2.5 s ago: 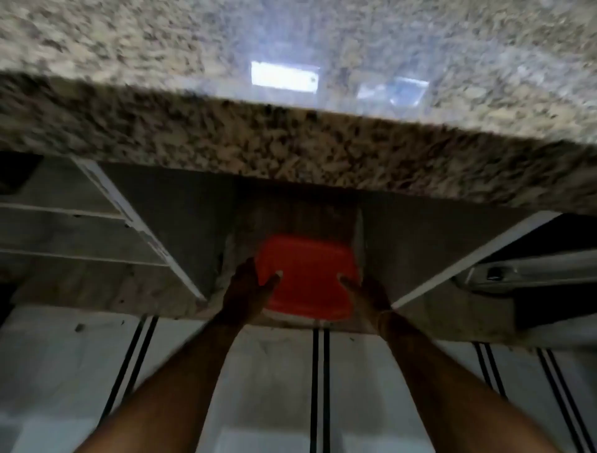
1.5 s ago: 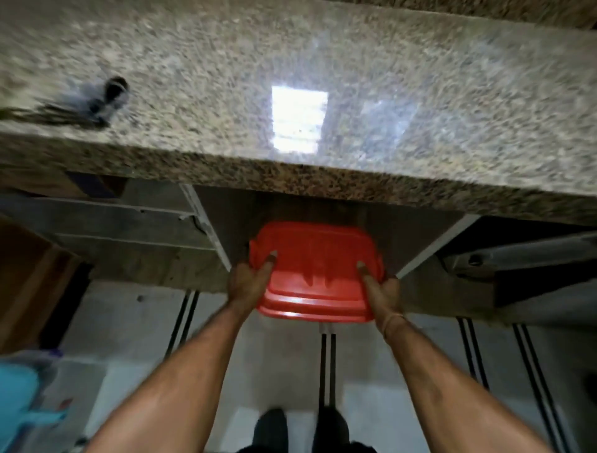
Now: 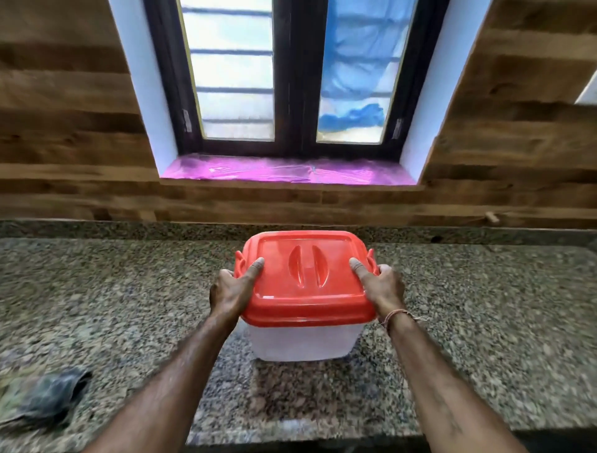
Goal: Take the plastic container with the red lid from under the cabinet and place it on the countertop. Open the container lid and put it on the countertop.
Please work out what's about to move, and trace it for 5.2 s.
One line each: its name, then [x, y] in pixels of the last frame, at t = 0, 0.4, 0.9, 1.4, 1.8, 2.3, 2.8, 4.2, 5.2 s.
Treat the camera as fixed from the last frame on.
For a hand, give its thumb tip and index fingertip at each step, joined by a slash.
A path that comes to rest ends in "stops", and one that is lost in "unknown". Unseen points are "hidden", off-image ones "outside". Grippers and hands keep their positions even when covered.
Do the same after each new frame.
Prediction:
translucent plastic container: [304, 336] [307, 328] [304, 327] [303, 331] [302, 328] [303, 298] stops
red plastic lid: [306, 274] [309, 272] [307, 270] [306, 271] [306, 266] [323, 247] [432, 248] [398, 316] [398, 316]
left hand: [262, 253]/[246, 277] [250, 243]/[251, 273] [270, 247]/[255, 254] [268, 251]/[251, 257] [268, 249]/[247, 252] [265, 216]/[251, 227] [378, 267]/[355, 243] [346, 243]/[322, 228] outside
right hand: [351, 256]/[363, 271] [359, 249]/[360, 275] [364, 246]/[359, 277] [382, 252]/[375, 266] [350, 251]/[363, 261] [366, 247]/[381, 241] [473, 256]/[483, 257] [394, 234]/[391, 230] outside

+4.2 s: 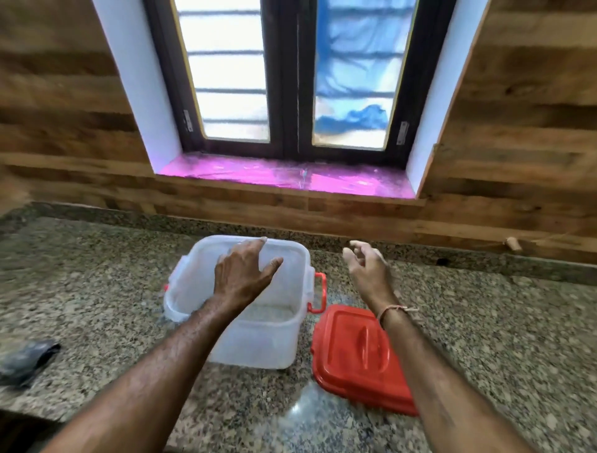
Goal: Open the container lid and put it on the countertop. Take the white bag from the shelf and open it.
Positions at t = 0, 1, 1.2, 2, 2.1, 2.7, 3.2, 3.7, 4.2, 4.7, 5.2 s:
white plastic bag: hidden outside outside outside outside outside outside [64, 294] [39, 319] [14, 305] [20, 319]
left hand: [280, 257]/[263, 237] outside outside outside outside outside outside [63, 283]/[42, 290] [23, 318]/[7, 326] outside/[4, 285] [22, 333]/[1, 341]
right hand: [345, 251]/[349, 246] outside outside outside outside outside [50, 128]/[59, 129] [133, 249]/[130, 250] [61, 304]/[63, 293] outside/[17, 324] [35, 287]/[49, 293]

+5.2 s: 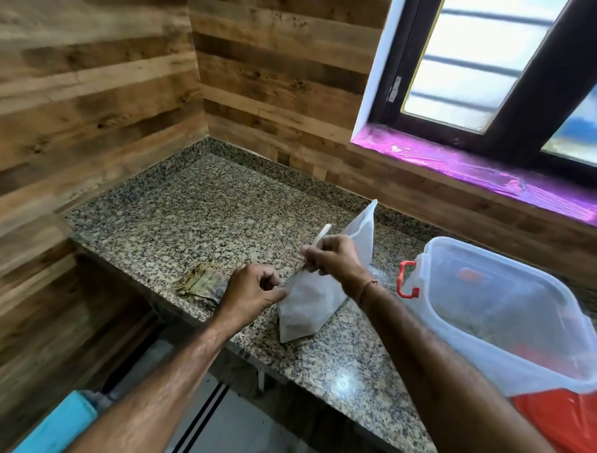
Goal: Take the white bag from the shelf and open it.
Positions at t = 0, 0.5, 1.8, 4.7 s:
white plastic bag: [322, 288] [334, 280] [345, 273] [357, 210]
left hand: [290, 291]/[278, 294] [334, 263]/[323, 262] [323, 280]/[296, 301] [318, 218]/[310, 217]
right hand: [304, 249]/[309, 258] [360, 222]/[363, 228] [366, 223]/[382, 223] [377, 177]/[394, 183]

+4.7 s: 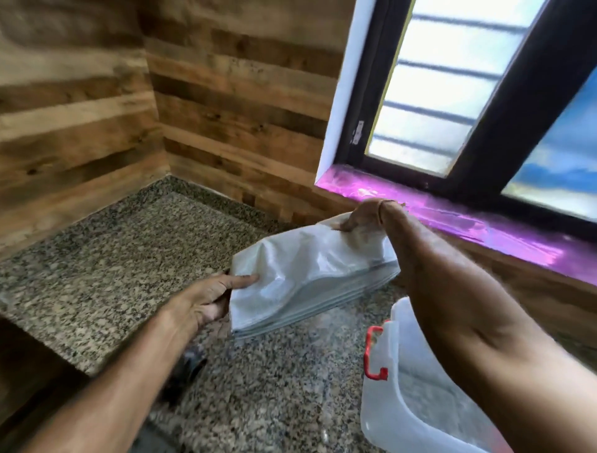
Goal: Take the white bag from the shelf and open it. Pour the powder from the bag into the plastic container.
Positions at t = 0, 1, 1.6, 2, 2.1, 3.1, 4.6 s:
white plastic bag: [312, 273] [482, 317] [487, 336] [476, 344] [474, 345] [480, 346] [498, 356]
left hand: [264, 288]/[264, 276] [435, 320]/[406, 282] [452, 346]/[414, 301] [439, 347]/[422, 313] [437, 347]/[413, 316] [460, 353]/[422, 315] [517, 316]/[474, 297]
right hand: [341, 226]/[359, 231] [535, 288]/[543, 298] [537, 302]/[546, 290] [530, 328]/[537, 305] [528, 336]/[536, 310] [547, 299]/[554, 291] [558, 290]/[573, 293]

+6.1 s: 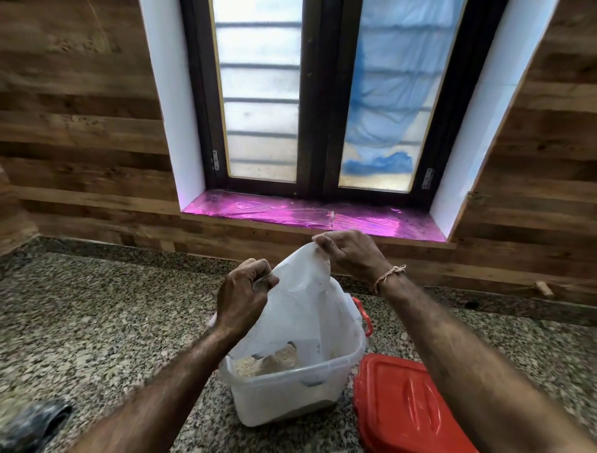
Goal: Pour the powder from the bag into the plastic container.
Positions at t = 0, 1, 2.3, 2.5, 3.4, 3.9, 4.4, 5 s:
white plastic bag: [294, 308] [294, 306] [292, 317] [287, 314] [287, 290] [287, 295] [294, 293] [298, 284]
left hand: [275, 277]/[264, 287] [276, 284]/[265, 292] [284, 281]/[273, 290] [264, 287]/[256, 290] [250, 302]/[246, 306] [247, 302]/[243, 313] [248, 313]/[256, 308] [242, 328]/[242, 332]
right hand: [319, 233]/[313, 235] [326, 234]/[327, 227] [292, 277]/[297, 272] [299, 267]/[303, 263] [293, 240]/[294, 241] [270, 241]/[277, 242] [283, 235]/[287, 238] [297, 223]/[302, 228]

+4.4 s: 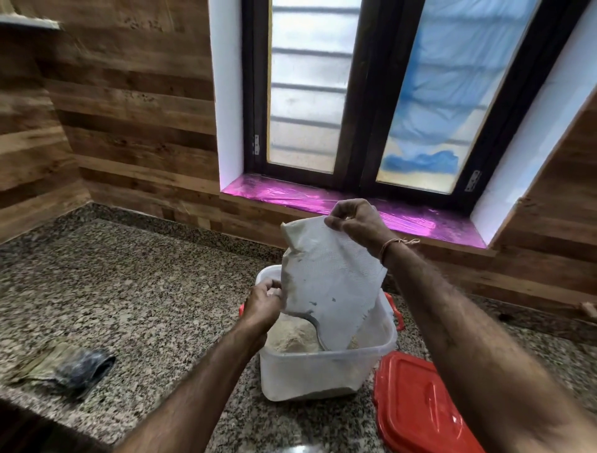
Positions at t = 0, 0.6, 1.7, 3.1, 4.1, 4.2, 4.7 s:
white plastic bag: [331, 278] [335, 270] [328, 277] [321, 287] [321, 287] [319, 286] [318, 293]
left hand: [285, 292]/[292, 288] [276, 306]/[276, 309] [289, 274]/[286, 280] [283, 234]/[272, 212] [290, 239]/[269, 190] [292, 241]/[283, 197] [284, 236]/[282, 240]
right hand: [325, 221]/[330, 224] [340, 211]/[344, 216] [326, 219]/[328, 221] [295, 232]/[302, 230] [298, 226]/[302, 227] [298, 225]/[303, 226] [293, 236]/[300, 236]

